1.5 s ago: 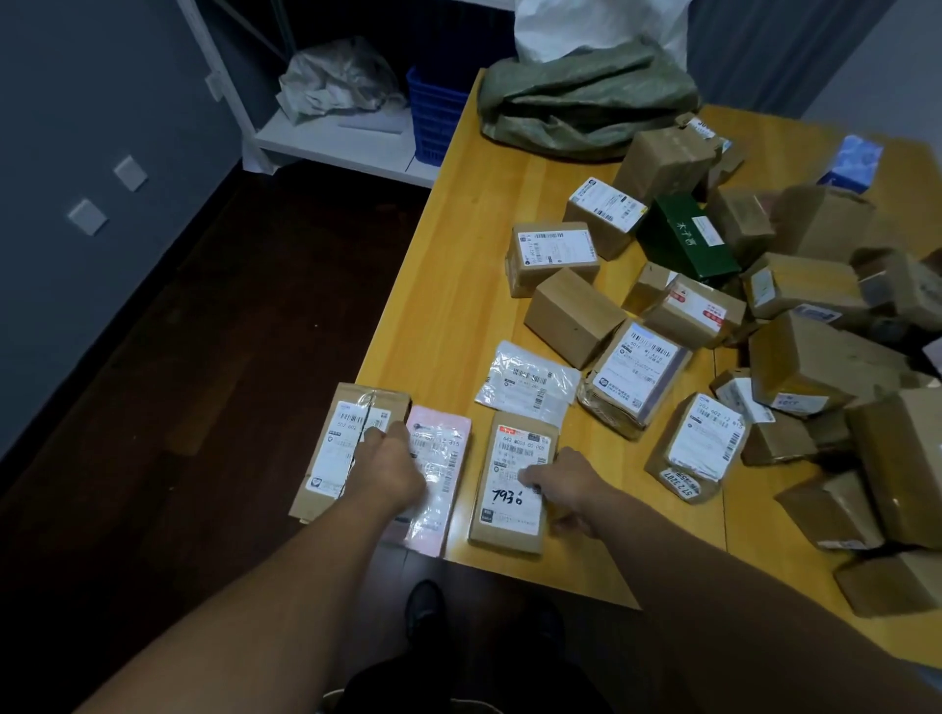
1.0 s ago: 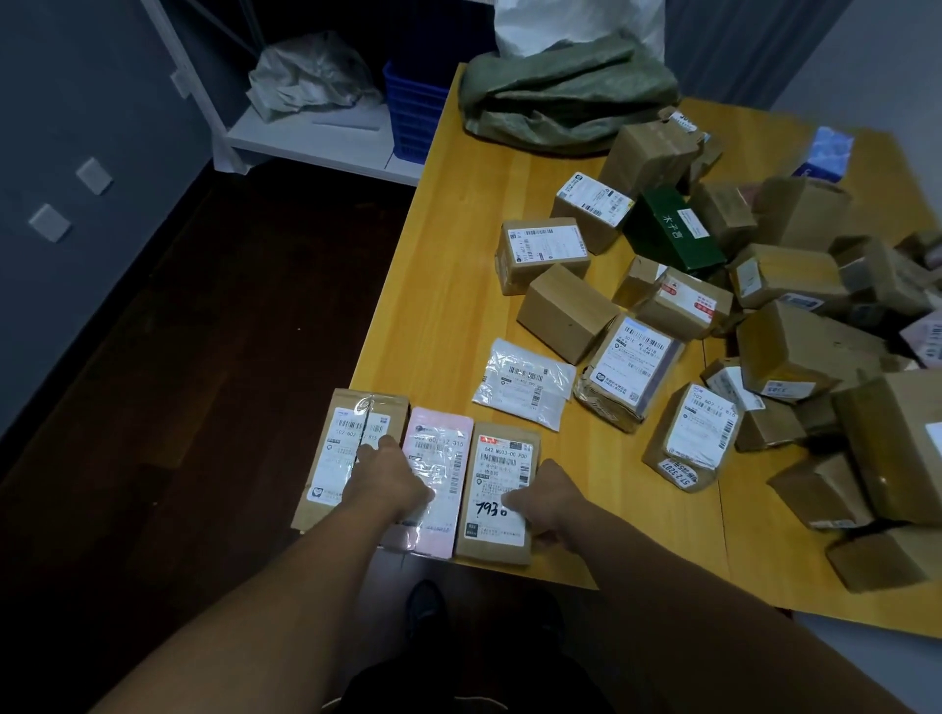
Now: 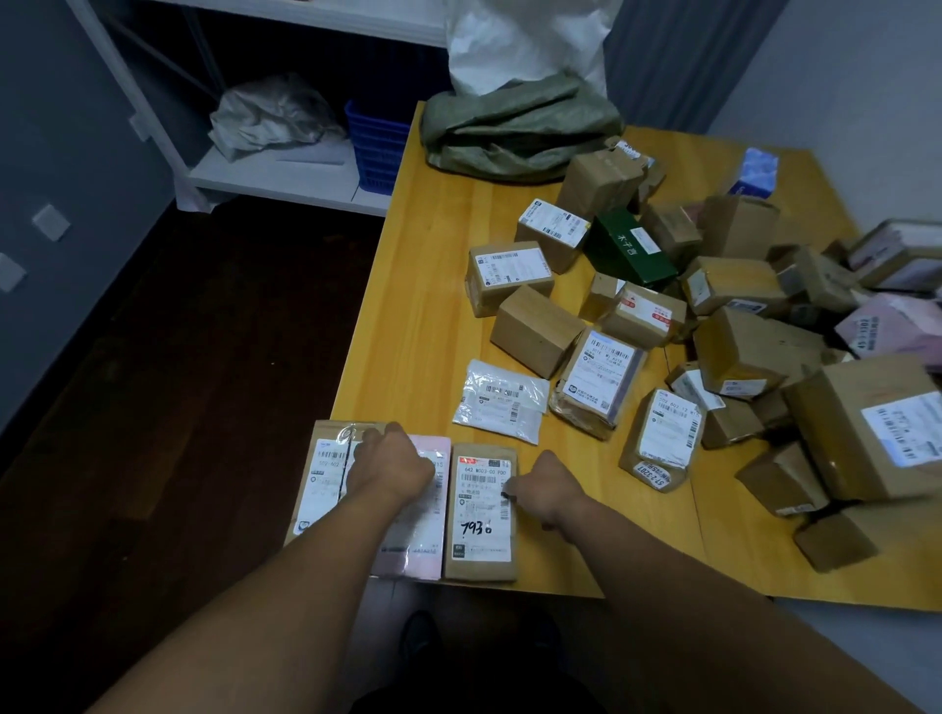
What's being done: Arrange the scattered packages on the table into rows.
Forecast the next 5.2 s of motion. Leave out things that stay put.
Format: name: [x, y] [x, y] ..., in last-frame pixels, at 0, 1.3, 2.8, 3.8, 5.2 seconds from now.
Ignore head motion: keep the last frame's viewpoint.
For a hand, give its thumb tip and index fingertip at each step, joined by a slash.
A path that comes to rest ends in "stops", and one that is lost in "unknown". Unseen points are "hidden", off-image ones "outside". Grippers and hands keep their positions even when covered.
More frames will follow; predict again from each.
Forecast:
pink contact lenses box: [892, 328] [892, 328] [874, 314] [821, 252] [752, 251]
brown box marked 2490: [898, 256] [898, 256] [898, 256] [825, 281] [793, 264]
left hand: [420, 459]/[400, 435] [861, 353]/[823, 308] outside/[893, 268] [894, 247]/[876, 256] [769, 251]/[775, 262]
right hand: [512, 479]/[530, 466] outside outside outside outside

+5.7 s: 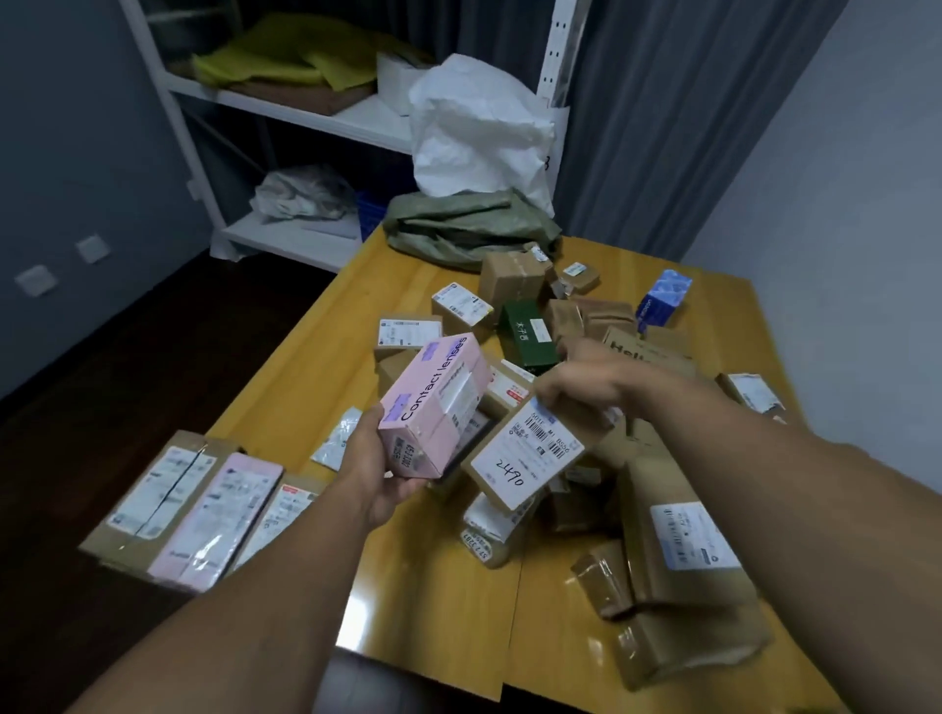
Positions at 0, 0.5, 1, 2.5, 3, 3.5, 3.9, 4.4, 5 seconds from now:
pink contact lenses box: [434, 403] [410, 491] [376, 561] [356, 574] [351, 570] [337, 567] [343, 551] stops
brown box marked 2490: [533, 446] [485, 521] [431, 595] [406, 599] [415, 593] [397, 586] [405, 580] stops
large brown box with red scribble: [684, 530] [684, 530] [684, 530] [684, 530] [684, 530] [684, 530] [684, 530] [651, 525] [669, 522]
left hand: [386, 405]/[418, 416] [354, 495]/[390, 512] [321, 577]/[355, 591] [327, 633]/[338, 632] [308, 641]/[328, 627] [303, 627]/[311, 632] [355, 583]/[365, 598] [510, 510]/[519, 516] [657, 528]/[660, 529]
right hand: [544, 402]/[552, 374] [480, 465]/[487, 436] [439, 535]/[455, 497] [393, 516]/[390, 489] [412, 568]/[447, 576] [421, 584]/[437, 584] [456, 557]/[466, 557] [655, 483]/[685, 462] [712, 478]/[707, 506]

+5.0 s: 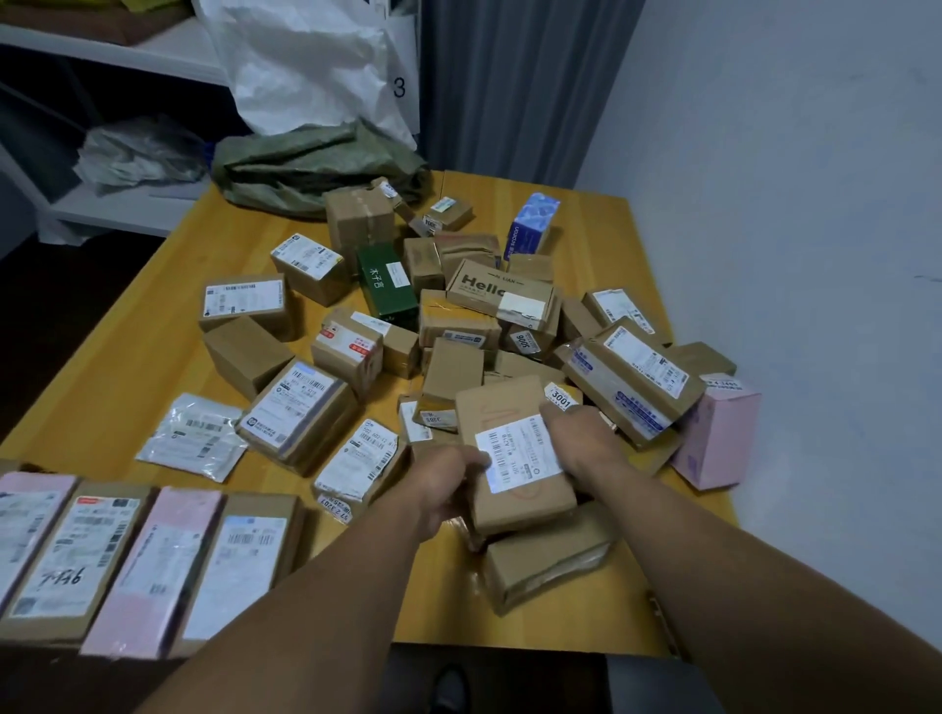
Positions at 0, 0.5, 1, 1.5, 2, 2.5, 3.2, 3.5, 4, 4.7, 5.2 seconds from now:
large brown box with red scribble: [514, 452] [423, 452] [284, 554] [351, 541] [319, 577] [314, 574] [323, 561] stops
long taped brown box with white label: [549, 556] [549, 556] [549, 556] [549, 556] [549, 556] [549, 556] [539, 558] [531, 561] [509, 507] [482, 541] [439, 585]
left hand: [486, 462]/[492, 462] [393, 475]/[379, 432] [277, 521]/[303, 493] [251, 502]/[254, 504] unknown
right hand: [544, 401]/[549, 429] [455, 419]/[471, 437] [343, 590]/[308, 449] [323, 570]/[411, 476] [306, 573]/[406, 548] [305, 572]/[397, 542] [492, 550]/[502, 516] [557, 561]/[545, 516] [562, 521]/[546, 478] [491, 537]/[508, 527] [451, 594]/[462, 596]

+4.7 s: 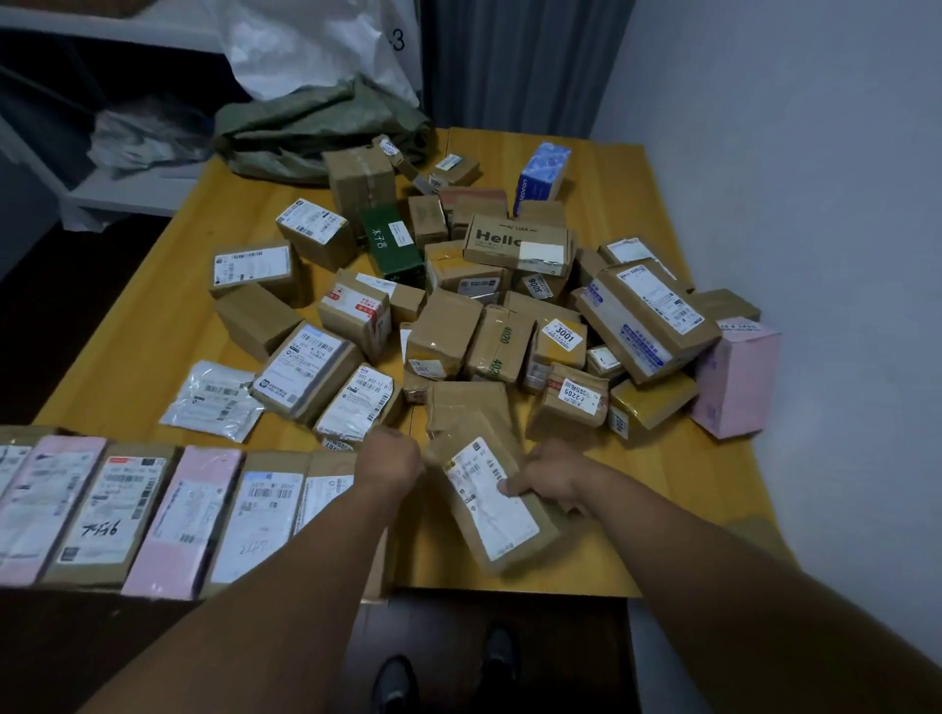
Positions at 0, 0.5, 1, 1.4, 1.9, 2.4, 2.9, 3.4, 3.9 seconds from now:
brown box with purple-printed tape: [646, 318] [646, 318] [646, 318] [646, 318] [646, 318] [631, 307] [627, 329] [574, 345] [515, 371]
long taped brown box with white label: [493, 493] [457, 533] [456, 529] [441, 533] stops
left hand: [400, 450]/[406, 451] [355, 498]/[364, 488] [361, 519]/[364, 498] [360, 489]/[357, 487] [363, 390]/[361, 392] [503, 360]/[500, 355] [529, 360]/[531, 352] [533, 305]/[499, 310] [496, 389]/[495, 392]
right hand: [500, 488]/[518, 479] [463, 542]/[475, 545] [478, 541]/[475, 533] [478, 499]/[474, 498] [477, 421]/[479, 413] [631, 335]/[679, 297] [637, 343]/[686, 303] [621, 383]/[618, 272] [563, 382]/[602, 299]

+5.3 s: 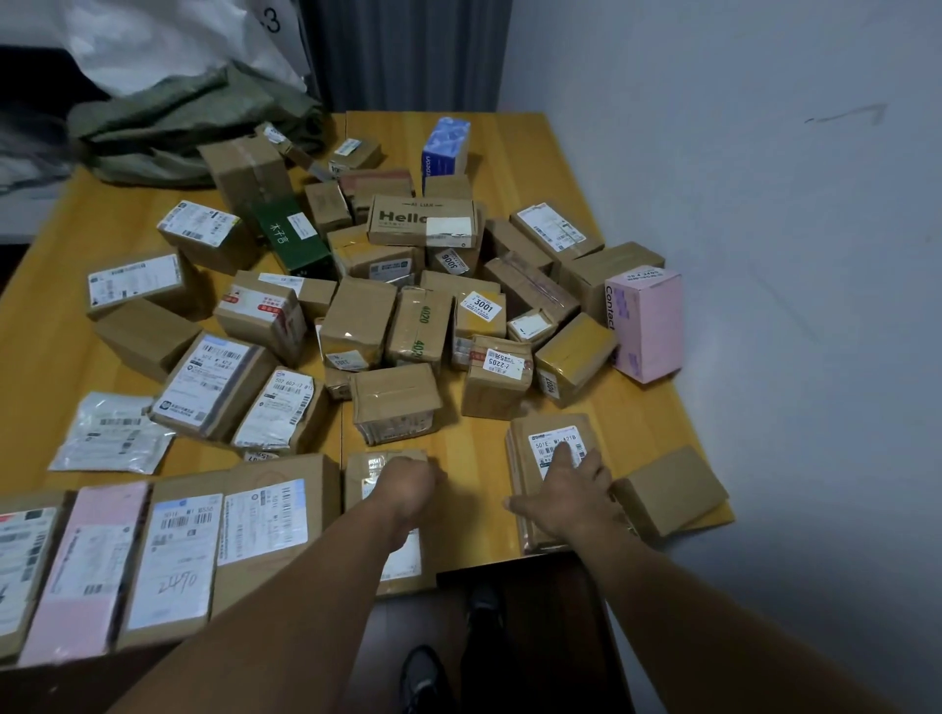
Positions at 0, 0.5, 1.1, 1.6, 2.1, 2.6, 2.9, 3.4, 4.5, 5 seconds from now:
flat brown Hello box: [421, 222] [421, 222] [421, 222] [421, 222] [418, 233] [423, 277] [425, 321] [463, 450] [476, 513] [476, 513]
left hand: [438, 474]/[439, 478] [420, 439]/[423, 436] [360, 274]/[366, 266] [387, 227]/[378, 214] [401, 240]/[374, 227] [383, 284]/[379, 296] [398, 357]/[407, 368] [404, 472]/[407, 478] [435, 505]/[441, 506] [453, 506]/[464, 502]
right hand: [504, 501]/[565, 443] [518, 460]/[557, 417] [460, 285]/[480, 271] [465, 219]/[486, 224] [470, 212]/[471, 222] [468, 227]/[457, 221] [450, 335]/[454, 338] [489, 471]/[484, 459] [541, 486]/[563, 456] [523, 493]/[536, 462]

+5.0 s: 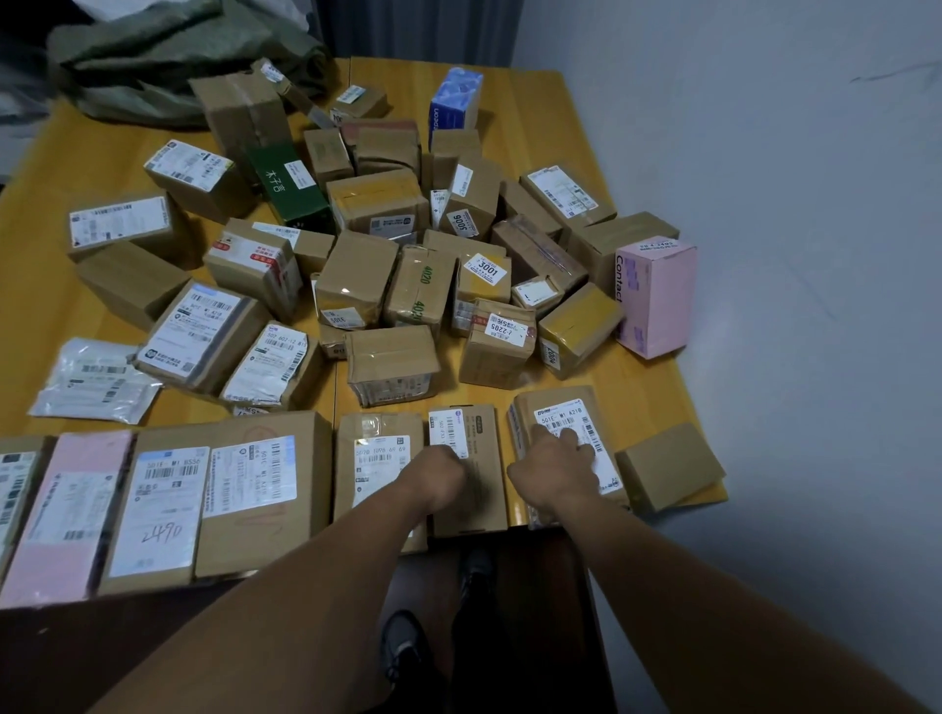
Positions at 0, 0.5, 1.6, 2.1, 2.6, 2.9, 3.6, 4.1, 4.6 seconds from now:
brown box with purple-printed tape: [565, 450] [546, 453] [551, 458] [547, 465] stops
small plain brown box: [670, 468] [670, 468] [670, 468] [686, 469] [678, 460] [628, 389] [558, 359] stops
pink contact lenses box with number sticker: [655, 296] [655, 296] [655, 296] [655, 296] [655, 296] [655, 296] [648, 283] [638, 362] [629, 431]
left hand: [449, 473]/[461, 469] [472, 491]/[472, 482] [457, 484]/[464, 473] [486, 424]/[482, 407] [545, 348]/[559, 346] [567, 341]/[579, 341] [564, 311]/[569, 313] [566, 328]/[572, 329] [568, 392]/[572, 391]
right hand: [522, 462]/[536, 432] [529, 462]/[548, 427] [513, 509]/[571, 442] [598, 458]/[643, 448] [621, 430]/[657, 421] [605, 373]/[624, 356] [644, 265]/[673, 228] [644, 336]/[680, 310] [641, 470]/[700, 417]

